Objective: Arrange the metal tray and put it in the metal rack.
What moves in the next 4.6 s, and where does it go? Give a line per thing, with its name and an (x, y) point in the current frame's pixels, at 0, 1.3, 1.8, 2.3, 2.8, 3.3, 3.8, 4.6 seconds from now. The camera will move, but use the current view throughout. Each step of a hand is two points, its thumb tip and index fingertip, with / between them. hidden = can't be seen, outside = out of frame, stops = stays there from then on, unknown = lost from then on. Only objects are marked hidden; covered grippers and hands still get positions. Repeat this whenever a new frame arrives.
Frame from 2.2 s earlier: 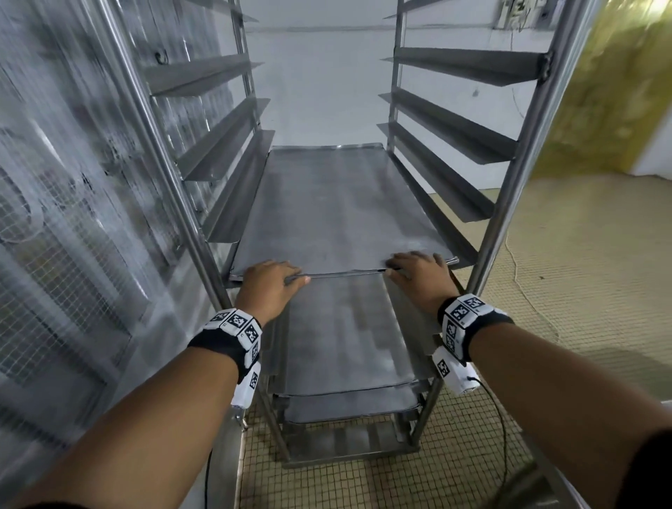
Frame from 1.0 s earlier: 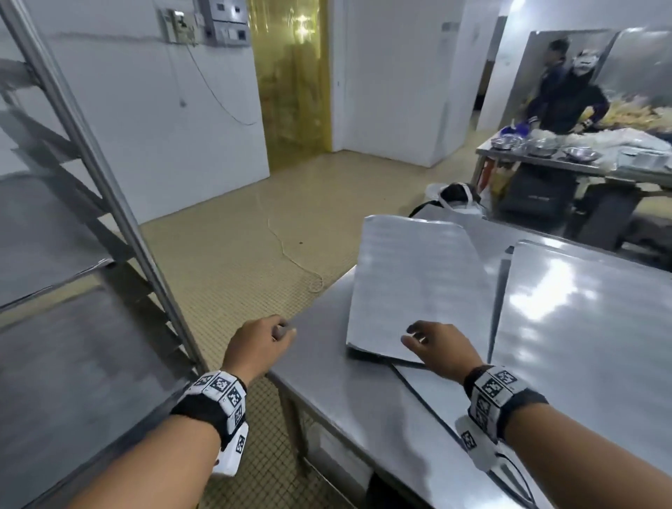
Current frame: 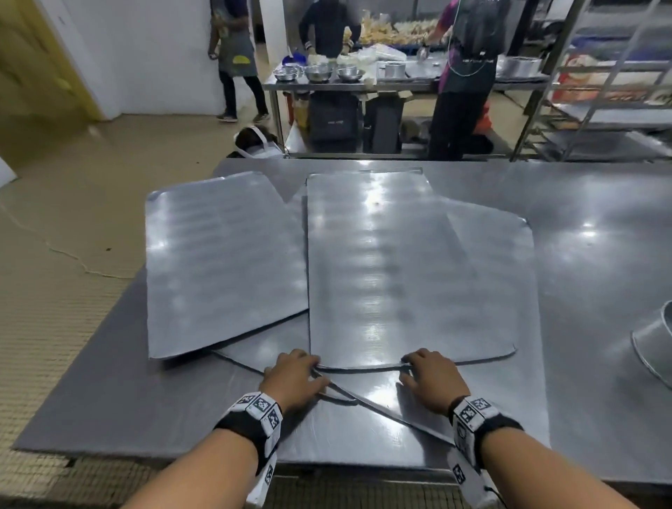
flat metal baking tray: (391, 257) (406, 283) (422, 279) (440, 287) (441, 284) (441, 275) (442, 283) (442, 289)
flat metal baking tray: (488, 304) (488, 304) (488, 304) (488, 304) (488, 304) (488, 304) (488, 304) (443, 304)
left hand: (329, 375)/(320, 357) (355, 258)/(338, 245) (372, 241)/(356, 238) (389, 250)/(373, 247) (381, 268)/(365, 260) (360, 358)/(353, 342) (348, 396)/(337, 378) (340, 389)/(334, 382)
right hand: (403, 371)/(401, 359) (479, 276)/(495, 262) (497, 269)/(515, 259) (517, 297)/(525, 291) (517, 320)/(531, 319) (476, 391)/(486, 379) (443, 444)/(459, 421) (444, 440)/(457, 433)

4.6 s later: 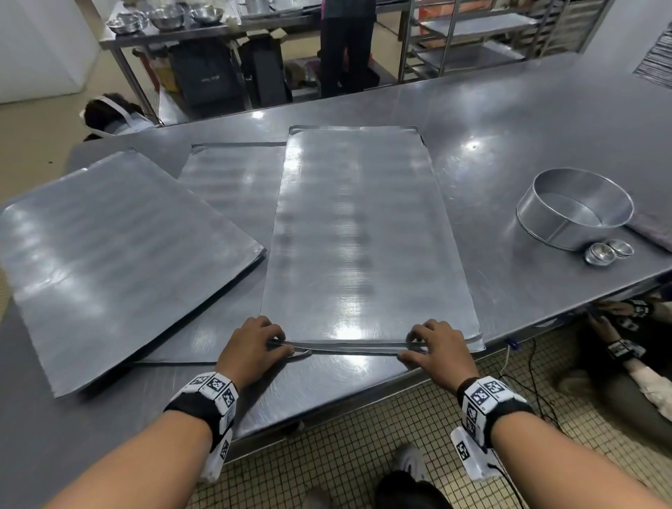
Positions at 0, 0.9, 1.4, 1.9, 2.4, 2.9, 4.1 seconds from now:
flat metal baking tray: (362, 220) (363, 220) (375, 228) (423, 262) (443, 283) (440, 284) (445, 313)
flat metal baking tray: (365, 233) (365, 232) (376, 237) (415, 268) (431, 287) (429, 288) (433, 317)
left hand: (293, 345)/(285, 341) (274, 331)/(257, 321) (301, 334)/(286, 324) (373, 399)/(330, 369) (415, 443)/(354, 416) (395, 403)/(357, 401) (387, 411)/(353, 402)
right hand: (397, 352)/(406, 341) (464, 330)/(490, 331) (484, 329)/(498, 327) (542, 372)/(546, 345) (561, 362)/(564, 341) (555, 346)/(557, 341) (570, 368)/(566, 353)

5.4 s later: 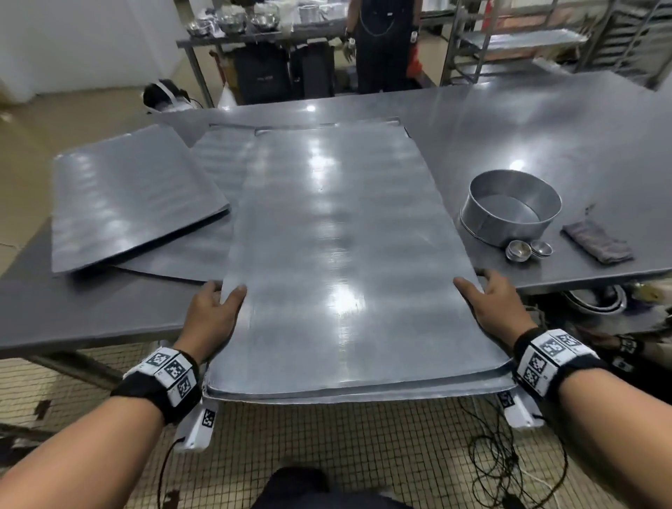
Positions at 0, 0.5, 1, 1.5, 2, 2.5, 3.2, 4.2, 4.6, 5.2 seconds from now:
flat metal baking tray: (341, 236) (192, 130) outside outside outside outside outside outside hidden hidden
flat metal baking tray: (343, 246) (200, 143) outside outside outside outside outside outside outside hidden
left hand: (244, 285)/(237, 287) (82, 219)/(76, 224) outside outside unknown
right hand: (457, 279)/(463, 278) (350, 175)/(357, 168) (182, 105)/(189, 100) (34, 101)/(35, 96) outside outside outside outside outside outside

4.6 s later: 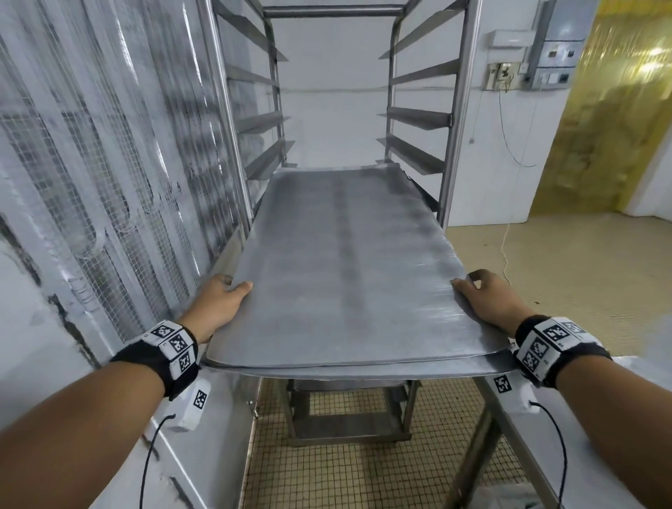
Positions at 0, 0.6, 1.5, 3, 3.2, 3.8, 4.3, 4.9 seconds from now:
flat metal baking tray: (344, 244) (341, 232) (340, 224) (339, 180) (338, 176) (341, 174) (359, 181) (359, 181)
flat metal baking tray: (346, 252) (344, 240) (346, 229) (341, 188) (340, 185) (342, 182) (357, 186) (357, 186)
left hand: (251, 281)/(237, 280) (254, 258)/(249, 268) (302, 313)/(294, 277) (313, 222)/(306, 226) (314, 217)/(307, 221) (315, 213)/(309, 214) (327, 247)/(312, 220) (502, 381)/(495, 377)
right hand: (455, 279)/(467, 284) (413, 287)/(415, 252) (381, 320)/(390, 287) (370, 222)/(376, 220) (369, 215)/(375, 216) (368, 213)/(373, 212) (372, 251)/(376, 238) (577, 425)/(587, 428)

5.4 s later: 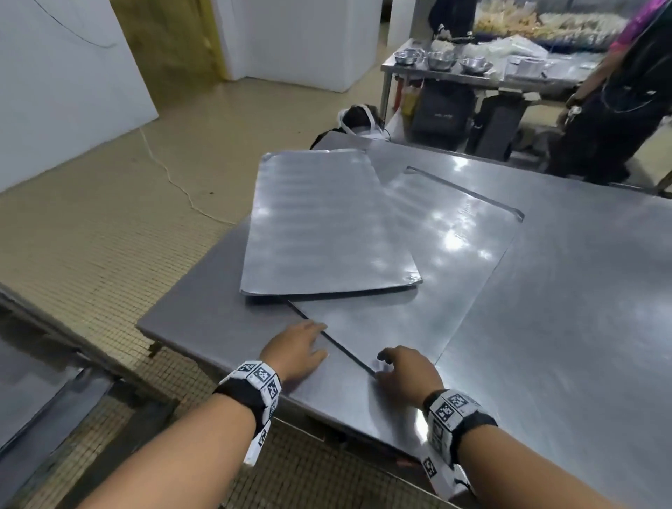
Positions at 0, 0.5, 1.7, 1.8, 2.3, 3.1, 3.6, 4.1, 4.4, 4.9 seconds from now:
metal baking tray with bent corners: (323, 218) (323, 218) (325, 220) (326, 220) (324, 230) (327, 240) (371, 247) (403, 271) stops
flat metal baking tray: (420, 257) (419, 267) (348, 415) stops
left hand: (326, 347)/(324, 321) (347, 358)/(344, 342) (289, 277)/(274, 260) (280, 270)/(262, 256) (271, 229)/(257, 234) (277, 211)/(261, 207) (323, 209)/(314, 204) (350, 240)/(345, 237) (345, 247)/(345, 242) (325, 264)/(319, 270)
right hand: (378, 369)/(376, 358) (393, 381)/(393, 386) (395, 265)/(409, 257) (392, 257)/(406, 248) (383, 235)/(402, 225) (384, 231)/(399, 223) (434, 257)/(457, 252) (463, 307)/(492, 307) (468, 317)/(491, 313) (473, 344)/(482, 346)

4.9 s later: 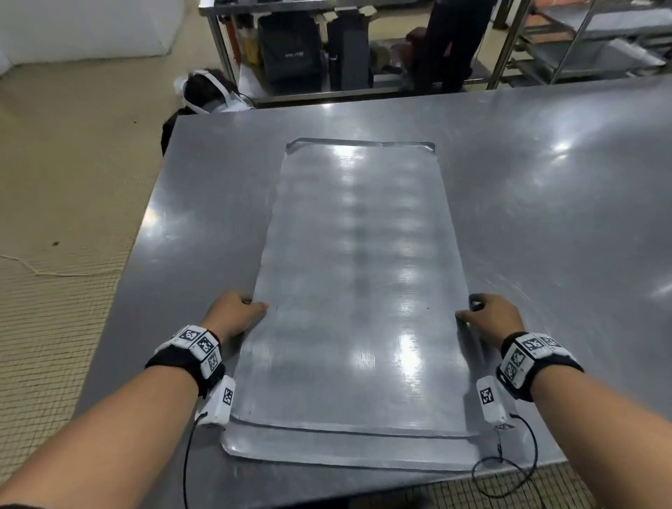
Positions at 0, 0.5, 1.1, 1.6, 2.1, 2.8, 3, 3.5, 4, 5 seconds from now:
metal baking tray with bent corners: (360, 268) (390, 286) (411, 298) (409, 314) (410, 321) (446, 315) (456, 325) (449, 328) (446, 323) (472, 367)
flat metal baking tray: (357, 449) (357, 449) (357, 449) (357, 449) (390, 296) (390, 293) (396, 300) (398, 298) (406, 294) (430, 328)
left hand: (267, 306)/(262, 314) (282, 383)/(277, 395) (338, 448)/(312, 413) outside/(343, 459) (358, 508)/(333, 487) (461, 493)/(438, 477) (465, 491)/(445, 484) (397, 505)/(328, 470) (372, 502)/(337, 487) outside/(356, 508)
right hand: (459, 314)/(467, 311) (493, 356)/(511, 359) (533, 418)/(535, 387) (511, 484)/(516, 427) (546, 469)/(536, 428) (613, 444)/(579, 412) (599, 468)/(564, 422) (544, 498)/(521, 452) (512, 486)/(495, 466) (598, 475)/(614, 453)

